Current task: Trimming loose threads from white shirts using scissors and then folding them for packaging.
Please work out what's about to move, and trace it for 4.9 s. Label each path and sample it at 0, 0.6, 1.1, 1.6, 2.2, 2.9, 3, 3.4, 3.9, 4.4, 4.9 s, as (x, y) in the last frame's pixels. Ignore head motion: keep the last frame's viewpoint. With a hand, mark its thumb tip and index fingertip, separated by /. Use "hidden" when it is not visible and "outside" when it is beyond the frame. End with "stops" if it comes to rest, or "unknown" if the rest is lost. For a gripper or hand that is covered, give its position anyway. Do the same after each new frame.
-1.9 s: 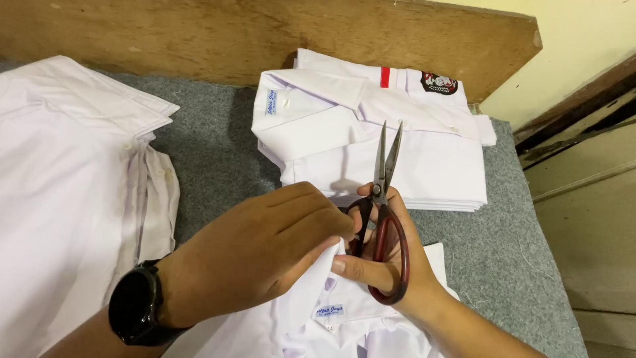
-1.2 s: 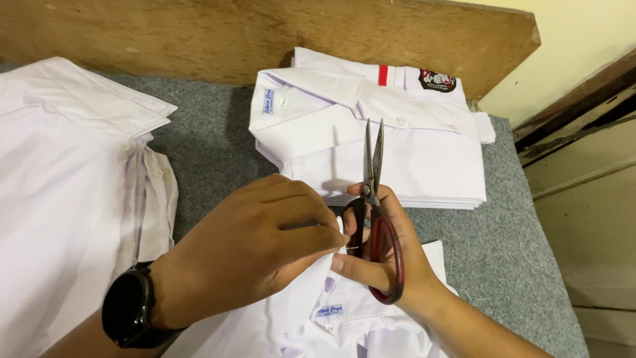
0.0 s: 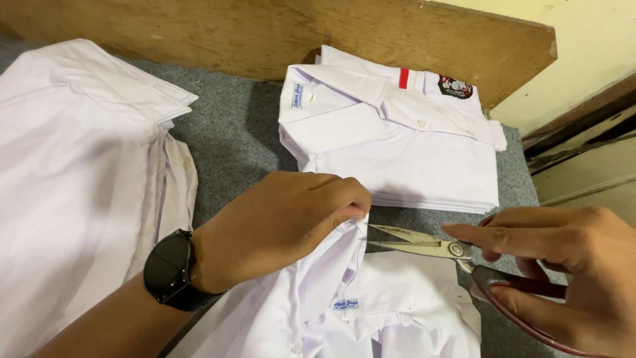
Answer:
red-handled metal scissors: (464, 257) (440, 251) (429, 250) (420, 261) (429, 197) (528, 232) (574, 251) (498, 267) (465, 272) (442, 267) (433, 262)
white shirt with blue collar label: (333, 310) (335, 311) (333, 311) (333, 311) (331, 324) (332, 330) (332, 330) (331, 324) (322, 322) stops
left hand: (350, 212)/(345, 221) (358, 218)/(355, 229) (354, 223)/(359, 226) (343, 215)/(355, 218) (370, 210)/(373, 219) (352, 214)/(361, 196) (313, 234)/(332, 213) (331, 218)/(299, 235) (309, 213)/(316, 238) (314, 220)/(311, 242) (322, 221)/(312, 244)
right hand: (480, 286)/(442, 231) (461, 277)/(416, 226) (451, 277)/(409, 223) (441, 285)/(398, 239) (383, 228)/(398, 196) (468, 256)/(490, 236) (522, 263)/(542, 249) (468, 276)/(484, 250) (443, 302)/(443, 250) (434, 304)/(428, 251) (427, 299)/(421, 244)

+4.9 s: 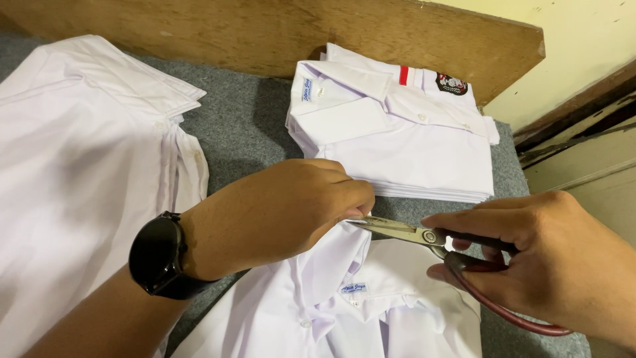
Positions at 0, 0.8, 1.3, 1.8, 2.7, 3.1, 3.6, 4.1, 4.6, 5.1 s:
red-handled metal scissors: (439, 244) (427, 244) (421, 246) (414, 247) (407, 249) (404, 251) (404, 255) (402, 258) stops
left hand: (338, 206)/(329, 227) (327, 209)/(339, 232) (335, 209)/(347, 231) (351, 213)/(354, 228) (356, 213)/(356, 226) (361, 214)/(357, 229) (352, 203)/(359, 212) (343, 237)/(358, 244) (351, 218)/(346, 241) (361, 222)/(353, 237)
right hand: (435, 277)/(428, 228) (427, 269)/(419, 230) (419, 272)/(415, 231) (411, 269)/(406, 232) (405, 273)/(405, 235) (405, 271)/(402, 234) (400, 276)/(398, 236) (403, 275)/(398, 236) (404, 276)/(398, 234) (401, 274)/(400, 241)

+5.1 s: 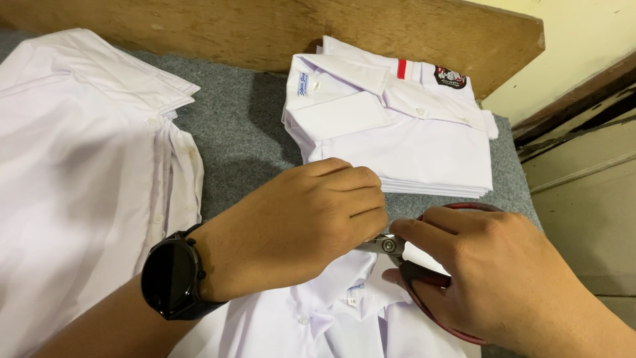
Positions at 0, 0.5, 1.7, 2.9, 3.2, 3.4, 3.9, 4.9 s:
red-handled metal scissors: (396, 253) (397, 252) (474, 214) (403, 205) (405, 212) (417, 202) (427, 188) (400, 208)
white shirt with blue collar label: (338, 302) (338, 304) (410, 324) (356, 281) (355, 283) (356, 281) (356, 276) (363, 261)
left hand: (360, 219)/(352, 235) (363, 210)/(348, 230) (442, 283)/(414, 221) (375, 206)/(356, 230) (364, 200)/(340, 223) (373, 240)/(364, 227) (378, 217)/(387, 167) (370, 200)/(358, 180)
right hand: (400, 271)/(400, 237) (394, 273)/(401, 235) (448, 226)/(448, 207) (361, 235)/(388, 209) (365, 236)/(390, 210) (371, 227)/(401, 205) (387, 204)/(408, 183) (400, 216)/(391, 175)

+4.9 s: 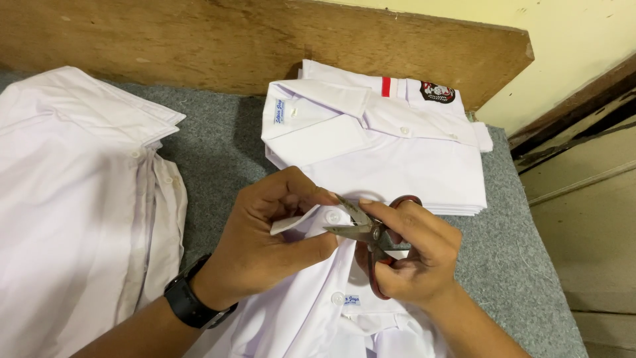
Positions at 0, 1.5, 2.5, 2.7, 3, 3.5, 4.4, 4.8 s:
red-handled metal scissors: (379, 238) (375, 234) (414, 211) (411, 218) (400, 225) (397, 217) (414, 209) (396, 191)
left hand: (339, 235)/(326, 215) (341, 234)/(321, 214) (348, 233)/(336, 213) (350, 235)/(341, 218) (350, 241)/(350, 225) (357, 241)/(371, 211) (350, 230)/(352, 222) (338, 213)/(348, 200)
right hand: (380, 245)/(366, 204) (386, 237)/(365, 206) (376, 222)/(387, 206) (368, 240)/(387, 215) (358, 238)/(380, 220) (359, 232)/(375, 213) (374, 228)/(388, 208) (388, 221)/(384, 177)

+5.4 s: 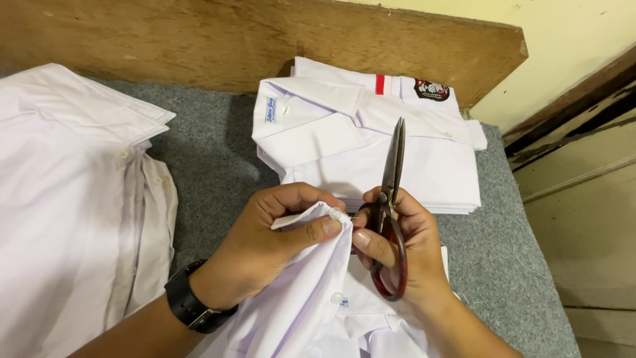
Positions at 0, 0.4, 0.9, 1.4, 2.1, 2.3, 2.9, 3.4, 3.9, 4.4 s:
red-handled metal scissors: (386, 209) (385, 225) (388, 225) (385, 238) (409, 204) (395, 193) (378, 215) (369, 220) stops
left hand: (338, 224)/(340, 209) (342, 234)/(351, 226) (341, 226)/(358, 203) (365, 273)/(363, 225) (342, 236)/(352, 215) (327, 214)/(340, 204) (312, 196)/(317, 182) (319, 209)/(323, 192) (321, 210)/(324, 199) (322, 209)/(322, 197)
right hand: (356, 234)/(365, 200) (345, 248)/(372, 210) (353, 238)/(382, 208) (348, 244)/(378, 218) (371, 221)/(392, 191) (369, 208)/(371, 170) (371, 255)/(386, 205) (357, 252)/(378, 210) (367, 249)/(380, 209) (369, 249)/(381, 210)

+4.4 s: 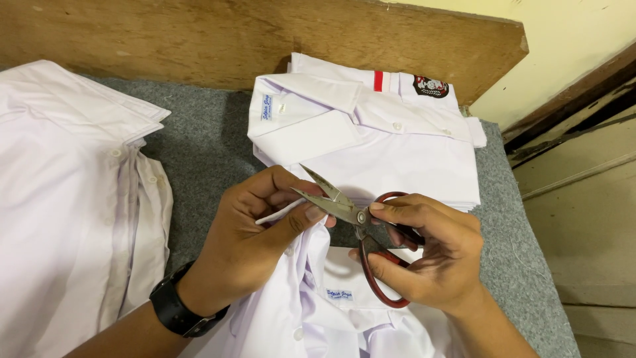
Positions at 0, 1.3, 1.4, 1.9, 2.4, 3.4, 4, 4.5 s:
red-handled metal scissors: (366, 221) (369, 221) (369, 221) (380, 211) (360, 209) (389, 236) (408, 203) (368, 233)
left hand: (319, 210)/(319, 198) (323, 213)/(309, 205) (324, 212)/(308, 206) (323, 207)/(312, 197) (302, 207)/(313, 208) (302, 186)/(318, 191) (287, 180)/(302, 181) (322, 211)/(331, 196)
right hand: (366, 250)/(379, 210) (362, 257)/(375, 218) (365, 258)/(375, 215) (373, 243)/(382, 205) (344, 238)/(364, 202) (390, 267)/(392, 230) (403, 219)/(416, 195) (371, 266)/(364, 229)

